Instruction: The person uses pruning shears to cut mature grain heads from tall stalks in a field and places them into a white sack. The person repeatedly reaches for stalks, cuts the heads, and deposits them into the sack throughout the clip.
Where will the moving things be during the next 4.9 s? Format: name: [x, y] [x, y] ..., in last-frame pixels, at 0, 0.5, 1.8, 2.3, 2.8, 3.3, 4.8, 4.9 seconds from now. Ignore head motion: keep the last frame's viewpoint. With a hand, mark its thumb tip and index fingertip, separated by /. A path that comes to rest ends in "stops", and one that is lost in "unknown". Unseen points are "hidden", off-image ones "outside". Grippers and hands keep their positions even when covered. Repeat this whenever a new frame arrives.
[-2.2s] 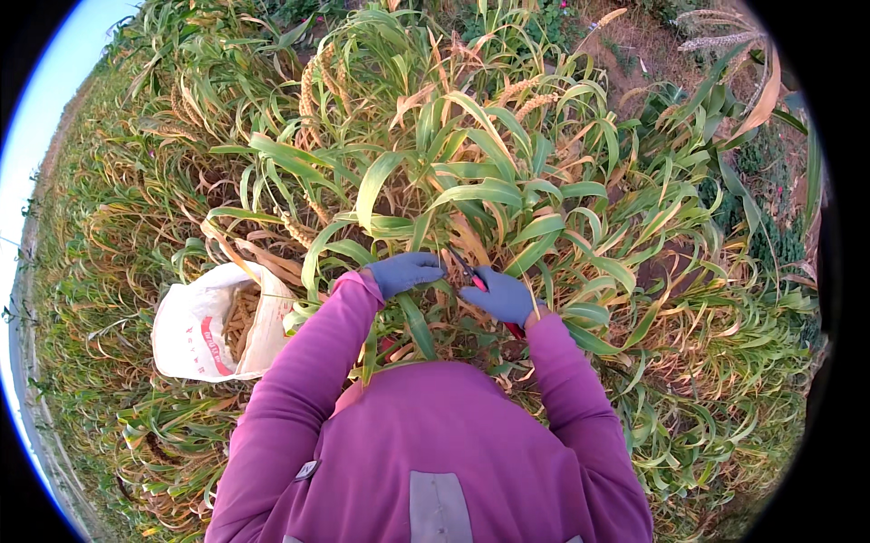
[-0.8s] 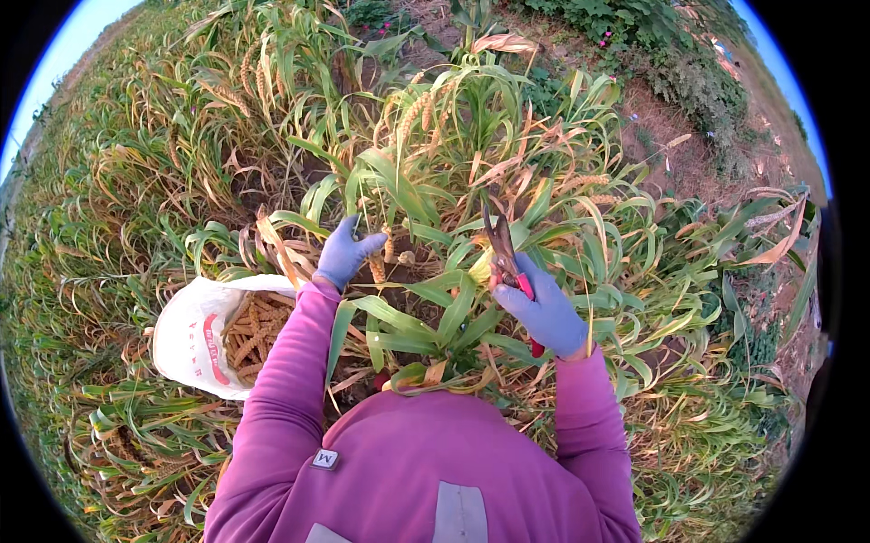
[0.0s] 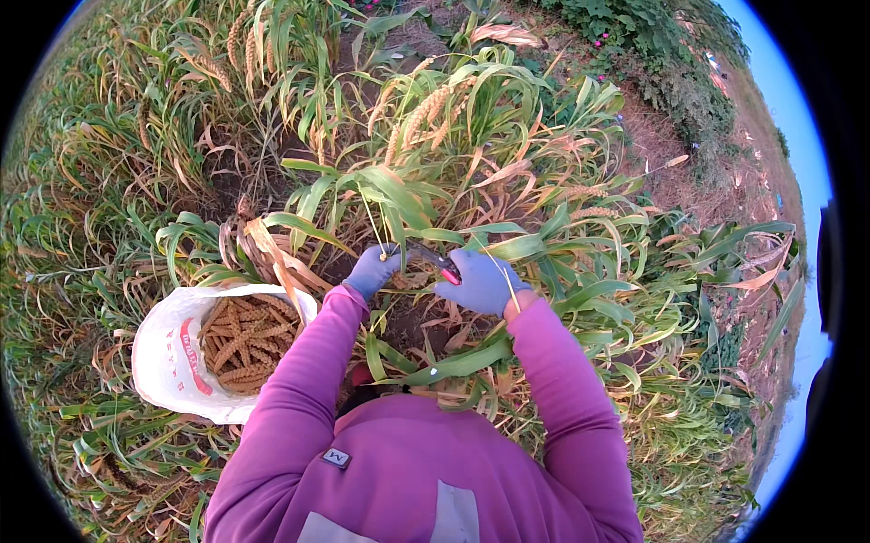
red-handled pruning shears: [440, 265] [382, 278] [470, 279] [494, 278] [466, 276] [429, 309] [619, 344] [632, 350]
golden millet head: [385, 255] [348, 292] hidden hidden hidden hidden hidden hidden
slender millet head: hidden hidden hidden [394, 272] [394, 272] [372, 253] hidden hidden
left hand: [405, 258]/[406, 258] [375, 294]/[376, 281] [235, 347]/[206, 339] [223, 343]/[215, 342] [362, 285]/[336, 264] [395, 273]/[392, 273] [342, 230]/[351, 219] [372, 235]/[382, 224]
right hand: [439, 288]/[457, 270] [389, 300]/[387, 274] [477, 301]/[465, 285] [499, 303]/[488, 286] [470, 299]/[463, 282] [436, 329]/[444, 309] [610, 358]/[604, 336] [622, 360]/[617, 338]

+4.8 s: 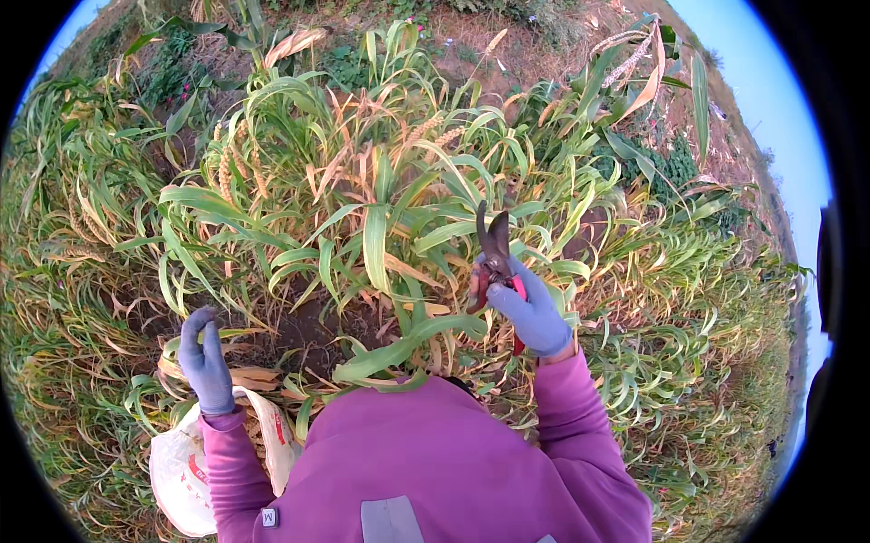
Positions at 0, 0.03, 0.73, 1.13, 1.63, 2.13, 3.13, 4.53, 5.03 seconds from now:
red-handled pruning shears: [498, 263] [519, 259] [505, 185] [507, 209] [522, 220] [487, 229] [560, 227] [394, 210] hidden
bunch of long millet heads: [446, 138] [446, 138] [447, 196] [448, 213] [476, 169] [465, 92] hidden [385, 155] [103, 443]
left hand: [207, 327]/[208, 315] [224, 318]/[224, 305] [504, 159]/[500, 150] [444, 218]/[451, 196] [474, 167]/[480, 151] [486, 105]/[475, 92] [460, 215]/[454, 204] [379, 174]/[371, 172] [158, 412]/[158, 409]
right hand: [492, 285]/[478, 265] [510, 278]/[496, 257] [506, 192]/[498, 197] [505, 218]/[500, 221] [521, 237]/[530, 218] [495, 244]/[499, 230] [555, 229]/[555, 226] [413, 216]/[414, 208] [481, 211]/[473, 200]

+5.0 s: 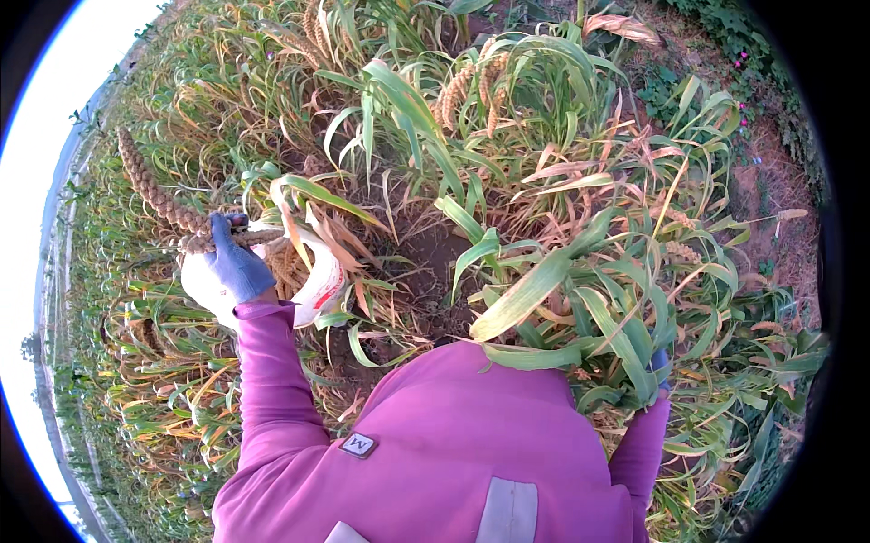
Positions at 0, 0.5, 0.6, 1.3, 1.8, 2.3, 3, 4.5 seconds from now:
red-handled pruning shears: hidden hidden hidden [668, 314] [680, 325] [690, 298] [675, 281] [737, 385]
large bunch of millet heads: hidden hidden hidden [696, 246] [677, 259] [655, 222] [664, 220] [773, 239]
left hand: [220, 222]/[225, 218] [248, 257]/[254, 254] [253, 235]/[257, 229] [682, 246]/[681, 232] [677, 268]/[675, 256] [654, 233]/[651, 220] [666, 232]/[672, 216] [776, 258]/[774, 252]
right hand: [632, 345]/[639, 329] [635, 365]/[648, 342] [619, 372]/[631, 353] [646, 326]/[664, 318] [668, 326]/[672, 320] [678, 301]/[680, 301] [664, 285]/[671, 281] [749, 369]/[739, 378]

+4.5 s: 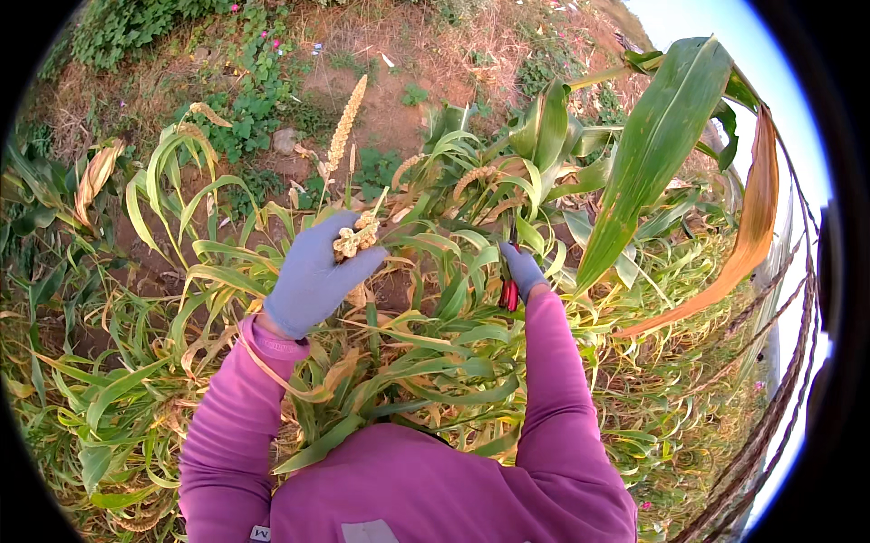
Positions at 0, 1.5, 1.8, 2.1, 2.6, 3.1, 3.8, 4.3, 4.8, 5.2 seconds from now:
red-handled pruning shears: [511, 265] [520, 319] [507, 306] [470, 286] [482, 235] [498, 234] [481, 273] [465, 231] [447, 194] [446, 182]
large bunch of millet heads: [355, 240] [431, 324] [415, 261] [421, 266] [405, 210] [435, 205] [437, 232] [399, 230] [372, 232] [395, 223]
left hand: [385, 255]/[376, 240] [430, 340]/[440, 316] [424, 282]/[428, 268] [431, 282]/[431, 270] [418, 224]/[417, 211] [444, 219]/[444, 199] [443, 247]/[438, 237] [403, 241]/[397, 231] [382, 241]/[378, 230] [402, 235]/[395, 216]
right hand: [503, 245]/[504, 253] [533, 323]/[506, 317] [490, 318]/[494, 307] [459, 299]/[470, 290] [476, 233]/[468, 241] [485, 229]/[505, 225] [466, 274]/[479, 266] [455, 239]/[455, 239] [436, 185]/[441, 194] [433, 173]/[437, 182]

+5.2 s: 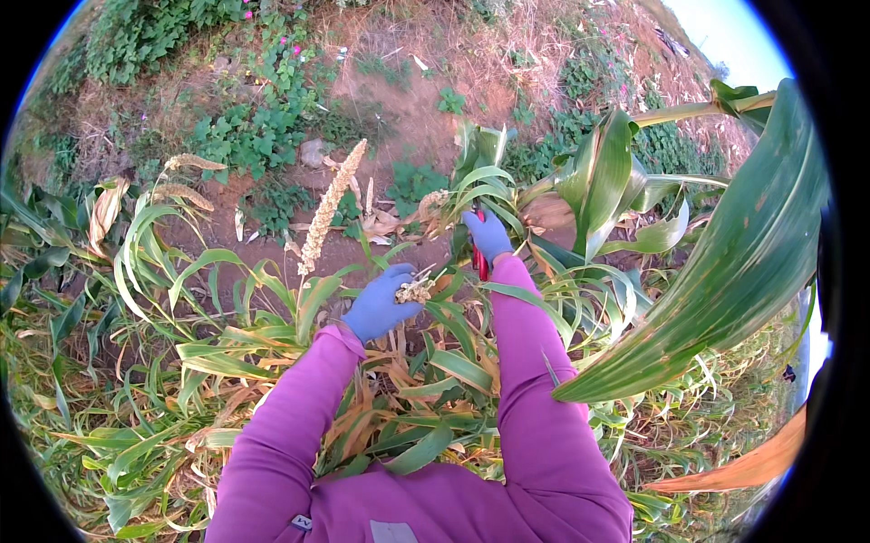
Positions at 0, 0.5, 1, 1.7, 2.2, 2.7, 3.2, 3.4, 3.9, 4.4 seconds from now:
red-handled pruning shears: [480, 224] [498, 304] [494, 318] [400, 250] [373, 228] hidden hidden hidden [446, 292] [324, 304]
large bunch of millet heads: [413, 291] [441, 312] [466, 336] [320, 300] [331, 286] [326, 293] [352, 300] [357, 312] [353, 433] [224, 498]
left hand: [420, 307]/[414, 280] [440, 328]/[442, 305] [473, 350]/[475, 331] [326, 286]/[322, 273] [328, 263]/[330, 257] [323, 272]/[325, 262] [357, 274]/[361, 270] [362, 289]/[366, 282] [354, 448]/[363, 421] [225, 503]/[219, 470]
right hand: [465, 215]/[470, 222] [481, 306]/[487, 294] [480, 316]/[481, 304] [394, 263]/[414, 255] [366, 242]/[387, 233] [357, 246]/[370, 229] [372, 290]/[373, 286] [374, 306]/[377, 303] [426, 308]/[437, 290] [326, 331]/[330, 286]

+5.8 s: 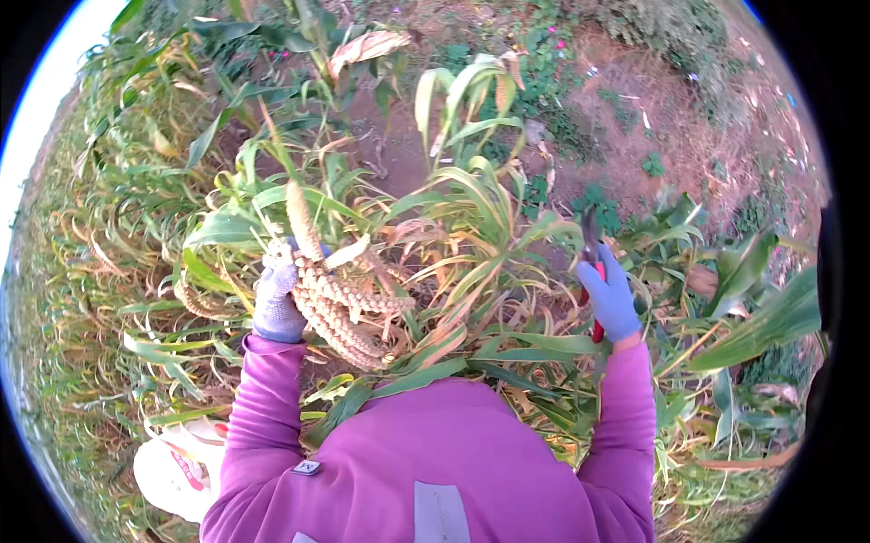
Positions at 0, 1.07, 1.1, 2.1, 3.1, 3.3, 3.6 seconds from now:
red-handled pruning shears: [594, 255] [403, 309] [404, 310] [442, 361] [654, 278] [637, 263] [587, 228]
small pale millet head: hidden hidden hidden hidden hidden [546, 185] [496, 164]
left hand: [294, 270]/[308, 244] [187, 474]/[188, 471] [183, 473]/[182, 469] [204, 299]/[209, 285] [545, 200]/[529, 188] [542, 196]/[537, 195] [502, 191]/[505, 198]
right hand: [582, 269]/[585, 256] [402, 321]/[400, 296] [405, 322]/[402, 298] [460, 353]/[434, 356] [635, 295]/[633, 270] [615, 277]/[617, 257] [575, 241]/[582, 228]

